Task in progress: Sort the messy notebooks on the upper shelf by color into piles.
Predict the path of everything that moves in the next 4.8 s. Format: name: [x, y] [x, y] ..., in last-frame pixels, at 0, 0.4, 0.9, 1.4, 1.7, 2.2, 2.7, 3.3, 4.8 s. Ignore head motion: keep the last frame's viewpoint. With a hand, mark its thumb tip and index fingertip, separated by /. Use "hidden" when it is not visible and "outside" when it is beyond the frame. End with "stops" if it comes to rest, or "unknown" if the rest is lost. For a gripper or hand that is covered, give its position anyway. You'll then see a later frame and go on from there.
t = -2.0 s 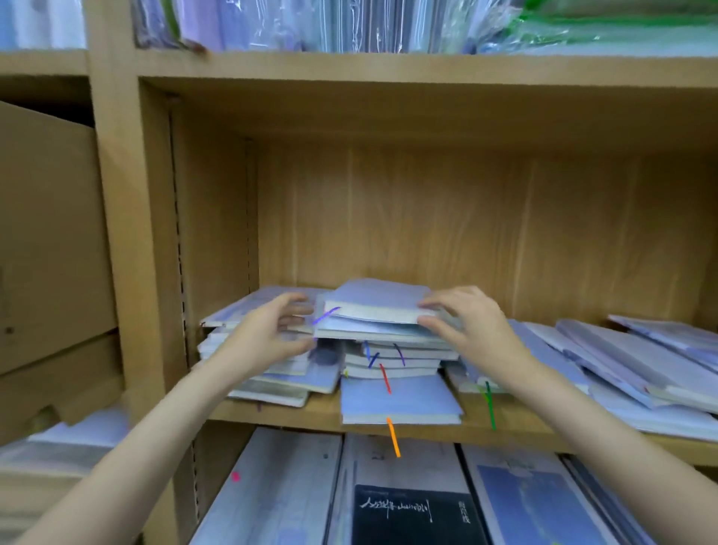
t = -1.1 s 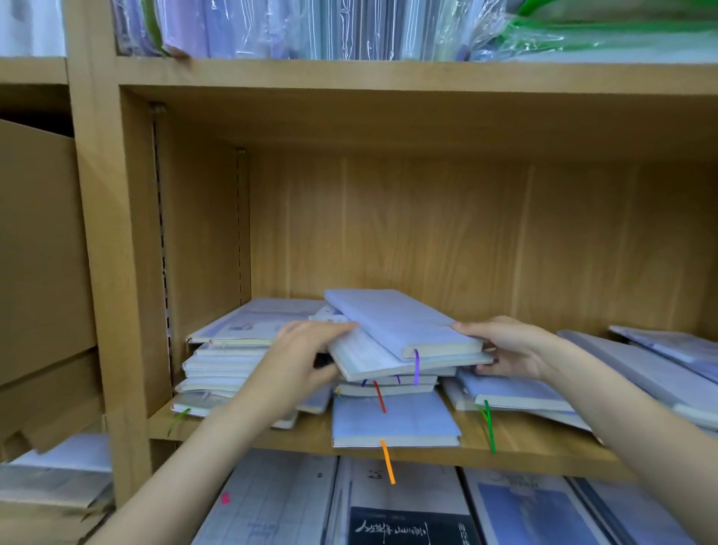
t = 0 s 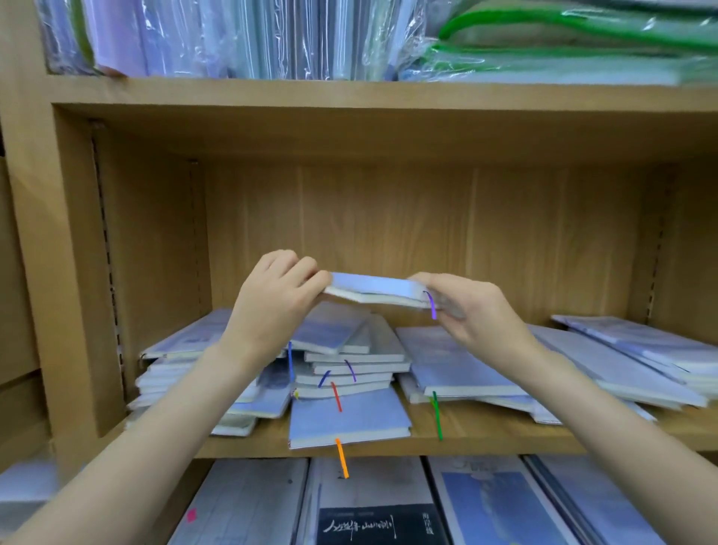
blue notebook with purple ribbon: [376, 285] [415, 332] [446, 362] stops
thin grey-green notebook: [370, 298] [404, 357] [356, 271] [424, 328] [427, 324] [411, 328] [450, 332] stops
thin pale lilac notebook: [216, 340] [216, 340] [216, 340] [216, 340] [216, 340] [216, 340] [200, 338] [213, 343] [339, 335]
lavender notebook with framed picture cover: [188, 335] [188, 335] [188, 335] [188, 335] [188, 335] [188, 335] [188, 335] [188, 335] [230, 334]
left hand: [320, 274]/[315, 279] [346, 343]/[372, 333] [304, 230]/[308, 219] [413, 336]/[411, 327] [391, 330]/[370, 300] [288, 359]/[300, 336] [178, 397]/[178, 368] [137, 404]/[153, 368] [186, 348]/[180, 345]
right hand: [434, 312]/[408, 285] [448, 360]/[430, 337] [405, 274]/[385, 257] [460, 348]/[446, 336] [459, 338]/[446, 327] [402, 355]/[389, 328] [228, 349]/[231, 319] [237, 362]/[248, 337] [372, 359]/[355, 324]

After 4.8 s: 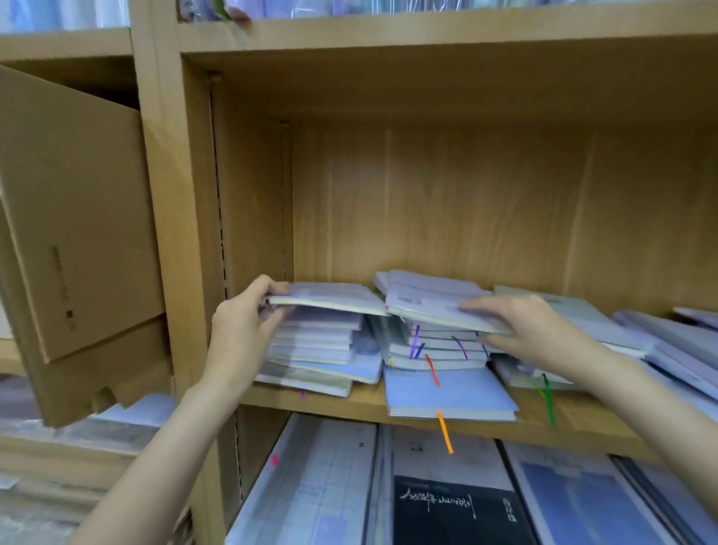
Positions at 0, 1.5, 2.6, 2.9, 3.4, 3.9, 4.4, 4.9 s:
thin pale lilac notebook: [443, 306] [402, 285] outside hidden hidden hidden hidden hidden
lavender notebook with framed picture cover: [328, 297] [454, 302] outside outside outside stops
pale grey-lilac notebook: [676, 343] [676, 343] [676, 343] [676, 343] [676, 343] outside outside outside
left hand: [292, 305]/[287, 302] [394, 302]/[395, 288] outside outside outside [681, 380]/[647, 379] outside [710, 386]/[677, 363]
right hand: [472, 336]/[454, 297] [498, 348]/[491, 302] outside outside outside outside outside outside

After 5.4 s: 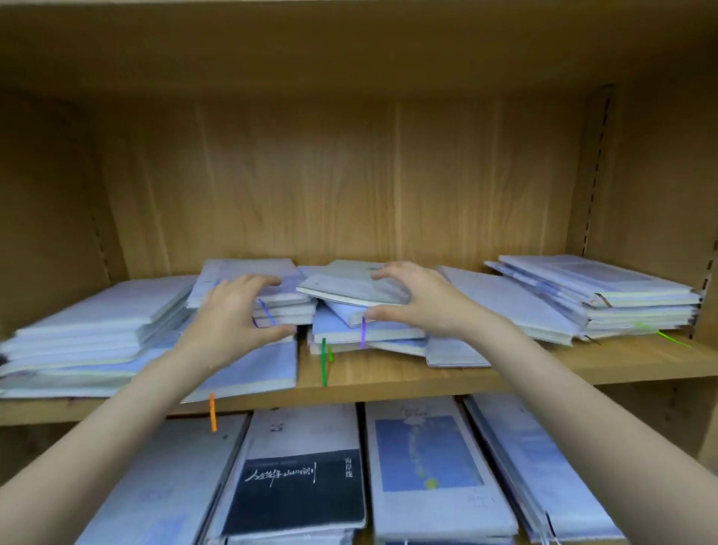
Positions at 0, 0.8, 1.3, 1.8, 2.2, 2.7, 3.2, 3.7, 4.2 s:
purple-patterned notebook with blue ribbon: [249, 281] [249, 281] [251, 282] [275, 225] [394, 243] [412, 275] stops
plain lilac notebook: [112, 306] [112, 306] [112, 306] [112, 306] [112, 306] [112, 306] [105, 305] [98, 300] [336, 262]
left hand: [304, 328]/[281, 282] [190, 365]/[164, 283] [183, 370]/[148, 296] [174, 344]/[186, 318] [214, 337]/[231, 321] [105, 355]/[127, 326] [24, 380]/outside [3, 370]/outside [168, 335]/[164, 301]
right hand: [361, 311]/[368, 270] [305, 305]/[307, 265] [233, 309]/[239, 278] [284, 228]/[264, 214] [400, 260]/[383, 247] [223, 296]/[229, 266] [86, 344]/[103, 304] [138, 300]/[109, 288] [360, 259]/[343, 249]

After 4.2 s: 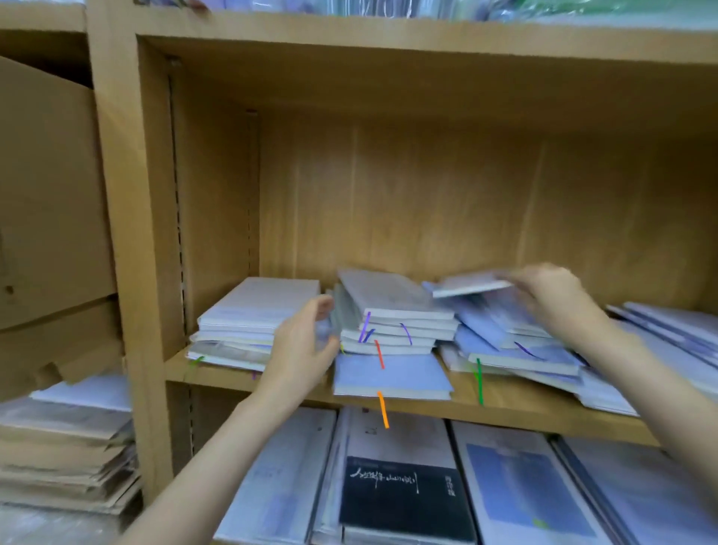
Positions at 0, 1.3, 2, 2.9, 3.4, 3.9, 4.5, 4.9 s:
plain lilac notebook: [473, 284] [492, 298] stops
stack of ribboned notebooks with blue base: [393, 360] [393, 360] [372, 317] [376, 337] [401, 358] stops
left hand: [336, 330]/[330, 298] [322, 404]/[327, 355] [287, 377]/[295, 334] [286, 387]/[302, 365] [199, 350]/[174, 312] [217, 339]/[190, 299] [216, 351]/[206, 310] [230, 306]/[224, 276]
right hand: [514, 287]/[492, 274] [355, 382]/[356, 303] [390, 336]/[391, 317] [405, 354]/[393, 342] [259, 338]/[272, 312] [285, 301]/[298, 301] [281, 357]/[287, 317] [271, 324]/[288, 299]

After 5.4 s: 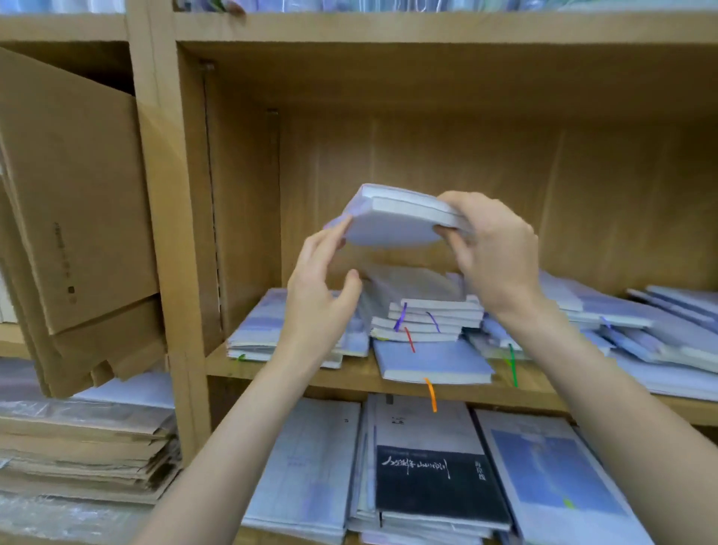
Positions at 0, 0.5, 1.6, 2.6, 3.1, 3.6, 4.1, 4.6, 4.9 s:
bunch of white and lilac notebooks: [398, 216] [584, 283] [532, 276] stops
bunch of blue watercolor notebooks: [269, 320] [269, 320] [269, 320] [292, 308] [301, 311] [320, 298] [322, 303] [301, 300] [304, 329]
left hand: [351, 268]/[351, 211] [458, 329]/[467, 312] [324, 331]/[309, 283] [259, 358]/[229, 312] [264, 358]/[249, 316] [253, 348]/[244, 313] [284, 308]/[268, 286] [230, 313]/[207, 291] [256, 369]/[240, 325]
right hand: [440, 224]/[439, 198] [610, 313]/[612, 288] [411, 315]/[408, 277] [298, 325]/[318, 310] [302, 340]/[324, 316] [343, 301]/[346, 288] [381, 341]/[362, 323] [386, 329]/[367, 311] [322, 336]/[328, 325]

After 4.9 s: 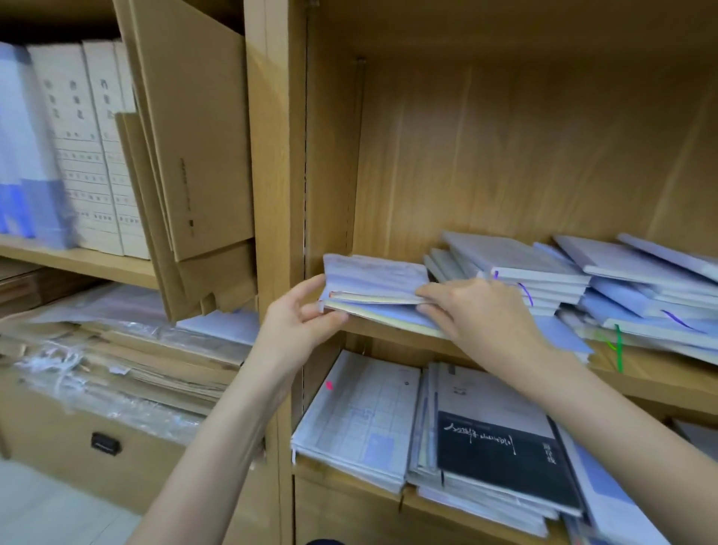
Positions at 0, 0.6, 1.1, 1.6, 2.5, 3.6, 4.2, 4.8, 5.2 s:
bunch of blue watercolor notebooks: [376, 289] [462, 198] outside outside stops
grey notebook with purple ribbon: [510, 256] [510, 256] [510, 256] [510, 256] [510, 256] [510, 256] [510, 256] [494, 243] [515, 253]
left hand: [345, 316]/[329, 273] [445, 190]/[443, 147] outside outside [477, 309]/[443, 271] [439, 348]/[420, 270] [480, 308]/[449, 247] [459, 306]/[427, 252] [459, 273]/[451, 241]
right hand: [412, 291]/[414, 282] [560, 197]/[558, 176] outside outside [622, 287]/[603, 266] [514, 348]/[507, 321] [592, 304]/[595, 268] [493, 252]/[500, 259] [561, 276]/[558, 251]

